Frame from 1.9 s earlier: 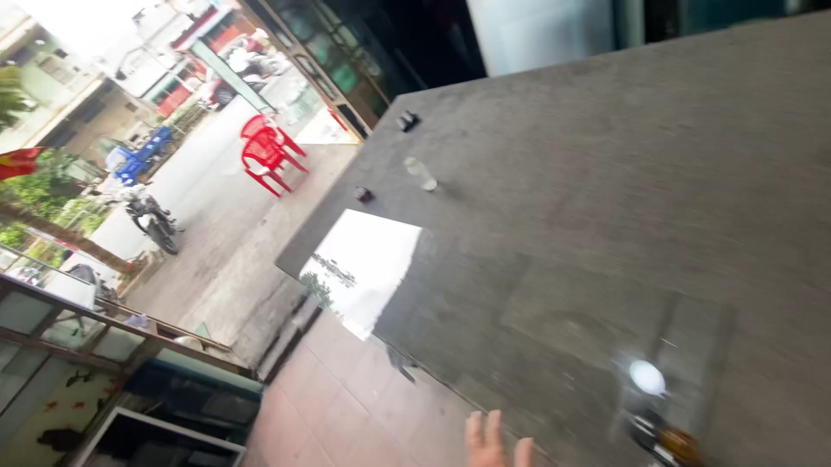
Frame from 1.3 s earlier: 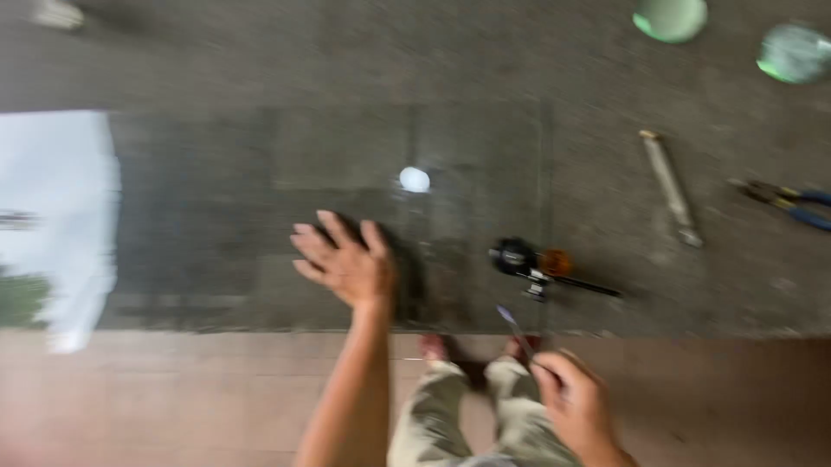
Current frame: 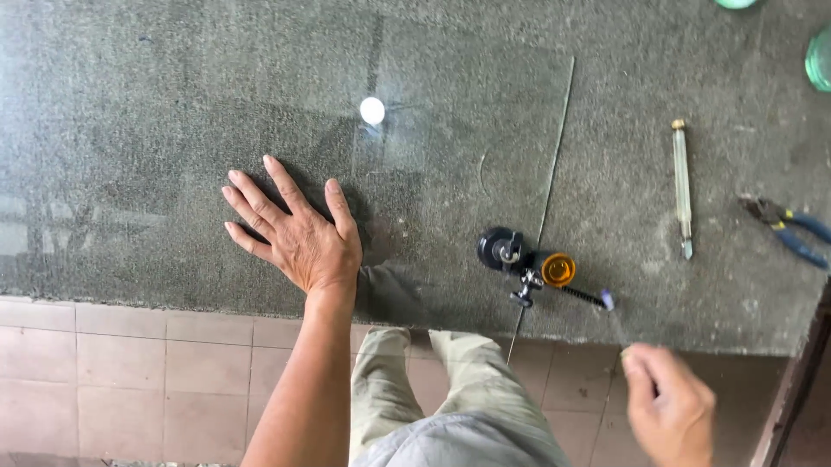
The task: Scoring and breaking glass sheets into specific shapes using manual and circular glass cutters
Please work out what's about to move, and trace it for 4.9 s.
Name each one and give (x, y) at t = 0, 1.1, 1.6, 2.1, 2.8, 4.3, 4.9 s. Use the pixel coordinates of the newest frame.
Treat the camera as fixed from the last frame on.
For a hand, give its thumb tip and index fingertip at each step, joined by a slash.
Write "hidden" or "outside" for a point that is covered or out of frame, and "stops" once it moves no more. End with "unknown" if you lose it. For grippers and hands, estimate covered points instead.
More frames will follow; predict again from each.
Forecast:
black circular glass cutter with orange knob: (532, 266) (532, 266) (532, 266) (532, 266) (532, 266) (519, 269) (516, 281)
thin metal swab with purple tip: (615, 324) (540, 224) (510, 221) (532, 309) (593, 216) (555, 116) (555, 116)
right hand: (629, 358)/(622, 352) (604, 216)/(582, 228) (553, 248)/(551, 261) (540, 342)/(535, 345) (613, 249)/(610, 246) (574, 287)/(577, 287) (554, 310)/(557, 320)

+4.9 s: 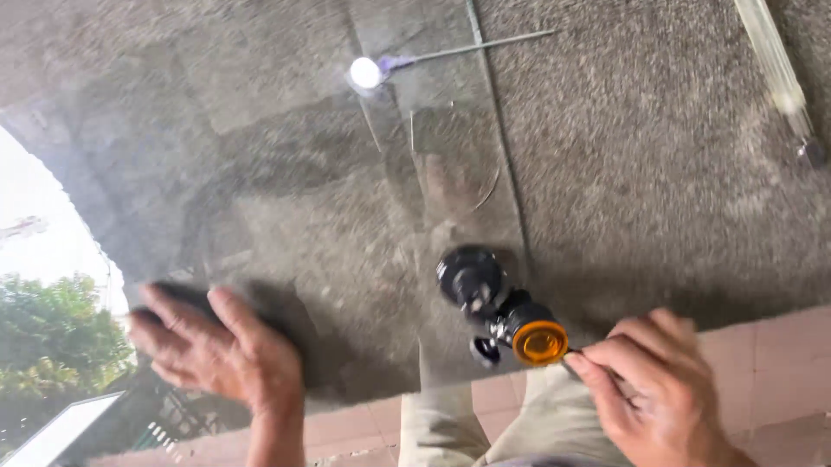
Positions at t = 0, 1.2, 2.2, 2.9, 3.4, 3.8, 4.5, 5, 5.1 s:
black circular glass cutter with orange knob: (506, 318) (407, 361) (533, 266) (511, 290) (507, 320) (500, 312) (345, 349) (255, 276) (266, 269)
pen-style glass cutter with brass cap: (775, 65) (775, 65) (775, 65) (775, 65) (775, 65) (775, 65) (709, 133) (599, 328) (584, 332)
left hand: (218, 292)/(145, 291) (181, 314)/(120, 300) (184, 317)/(123, 301) (219, 314)/(132, 305) (486, 320)/(463, 267) (480, 318)/(463, 278) (353, 400)/(325, 390) (276, 323)/(246, 320) (282, 315)/(251, 314)
right hand: (574, 352)/(586, 364) (383, 363)/(367, 378) (562, 269)/(665, 252) (549, 315)/(639, 295) (453, 325)/(451, 276) (457, 322)/(468, 286) (734, 161)/(747, 171) (610, 336)/(628, 321) (606, 344)/(619, 316)

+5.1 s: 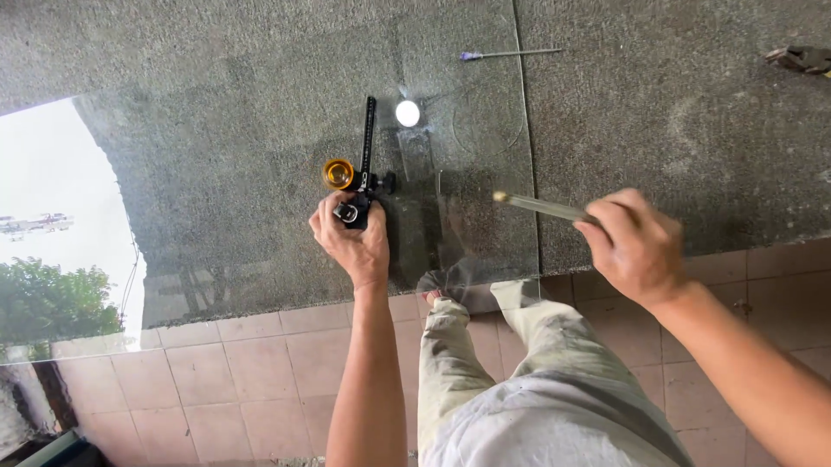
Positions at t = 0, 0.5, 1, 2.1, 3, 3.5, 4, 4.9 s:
black circular glass cutter with orange knob: (358, 182) (366, 177) (526, 288) (533, 295) (522, 299) (531, 295) (539, 296) (533, 276)
pen-style glass cutter with brass cap: (569, 213) (682, 114) (689, 120) stops
left hand: (370, 205)/(352, 199) (378, 204)/(361, 196) (503, 308)/(506, 287) (517, 290)/(501, 253) (485, 265)/(492, 261) (488, 257)/(499, 245) (489, 264)/(502, 247) (499, 291)/(503, 249)
right hand: (581, 223)/(591, 211) (684, 139)/(705, 134) (589, 254)/(592, 258) (604, 313)/(604, 315) (609, 331)/(601, 313) (621, 312)/(618, 307) (624, 303)/(626, 296) (603, 267)/(620, 252)

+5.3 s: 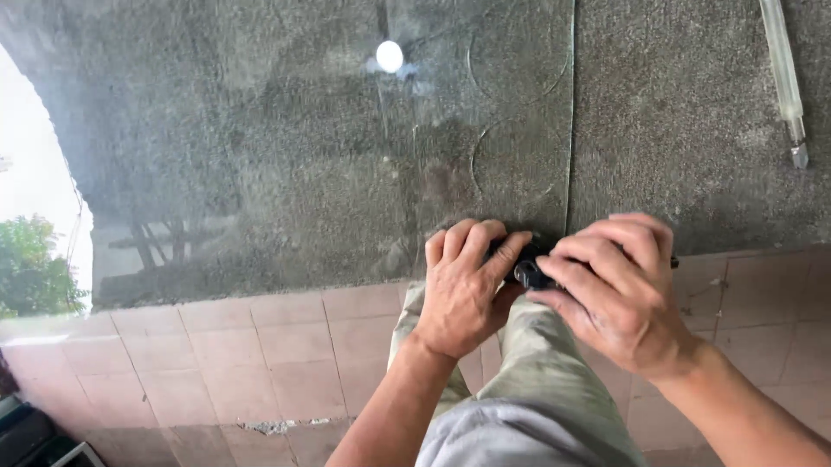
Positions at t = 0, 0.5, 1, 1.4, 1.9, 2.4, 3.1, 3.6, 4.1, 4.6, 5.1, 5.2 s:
black circular glass cutter with orange knob: (540, 267) (539, 265) (562, 296) (570, 266) stops
thin metal swab with purple tip: outside outside outside outside outside (614, 237) (576, 202) (579, 229) (491, 278) (554, 314) (603, 371) (684, 307)
left hand: (534, 282)/(530, 233) (532, 285)/(528, 241) (542, 313)/(538, 266) (346, 171)/(284, 131) (327, 130)/(243, 107) (335, 129)/(258, 102) (335, 127)/(256, 101) (326, 131)/(243, 107) (335, 131)/(245, 106) stops
right hand: (524, 297)/(542, 263) (519, 279)/(542, 278) (527, 256)/(564, 278) (689, 144)/(688, 141) outside (688, 221)/(653, 220) (654, 185)/(619, 195) (618, 287)/(613, 281) (500, 329)/(492, 335) (564, 366)/(555, 364) (614, 410)/(608, 397) (684, 364)/(675, 352)

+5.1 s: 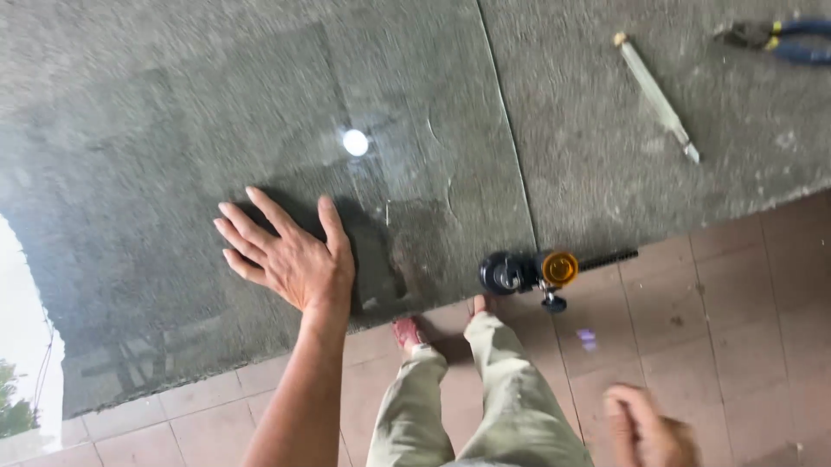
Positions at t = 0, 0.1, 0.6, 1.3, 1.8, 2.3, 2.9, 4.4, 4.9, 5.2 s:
black circular glass cutter with orange knob: (539, 272) (539, 272) (539, 272) (535, 280) (527, 313) (504, 326) (454, 304) (542, 267) (536, 271) (538, 275)
thin metal swab with purple tip: (600, 367) (646, 288) (518, 100) stops
left hand: (327, 199)/(250, 191) (326, 197)/(250, 189) (336, 195)/(263, 183) (329, 202)/(294, 178) (314, 215)/(277, 193) (330, 203)/(265, 188) (335, 195)/(258, 190) (336, 195)/(258, 184) (337, 199)/(261, 185) (486, 295)/(461, 227)
right hand: (616, 395)/(608, 386) (656, 333)/(647, 325) (550, 95)/(558, 97) (597, 264)/(604, 268) (610, 300)/(603, 297) (489, 384)/(499, 395) (467, 334)/(452, 278) (561, 270)/(624, 265) (561, 281)/(614, 282) (553, 257)/(570, 230)

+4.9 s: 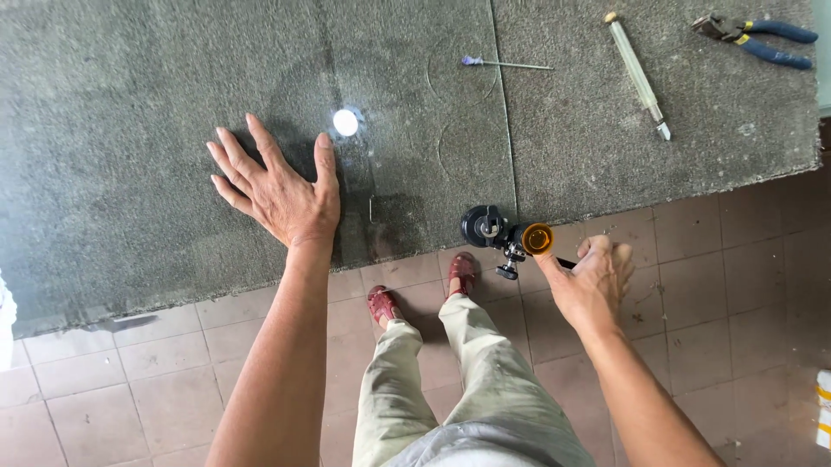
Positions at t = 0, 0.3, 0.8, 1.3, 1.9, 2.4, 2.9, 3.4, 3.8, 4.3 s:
black circular glass cutter with orange knob: (512, 236) (514, 226) (496, 224) (521, 230) outside outside stops
thin metal swab with purple tip: (508, 64) (508, 64) (508, 64) (508, 64) (508, 64) (508, 64) (497, 66) outside outside outside
pen-style glass cutter with brass cap: (638, 75) (638, 75) (638, 75) (638, 75) (629, 72) (632, 60) (511, 68) outside outside (540, 174)
large rectangular glass sheet: (240, 149) (240, 149) (240, 149) (240, 149) (240, 149) (240, 149) (240, 149) (210, 101) (190, 69) (196, 111)
left hand: (324, 138)/(248, 116) (463, 251)/(444, 178) (501, 253)/(488, 221) (507, 256)/(502, 222) outside outside (264, 308)/(275, 326) unknown
right hand: (534, 245)/(582, 251) (529, 209)/(547, 185) (490, 246)/(494, 218) (544, 161)/(555, 149) (626, 74)/(642, 81) (633, 67)/(646, 74) (513, 75)/(524, 67) outside outside (553, 181)/(554, 175)

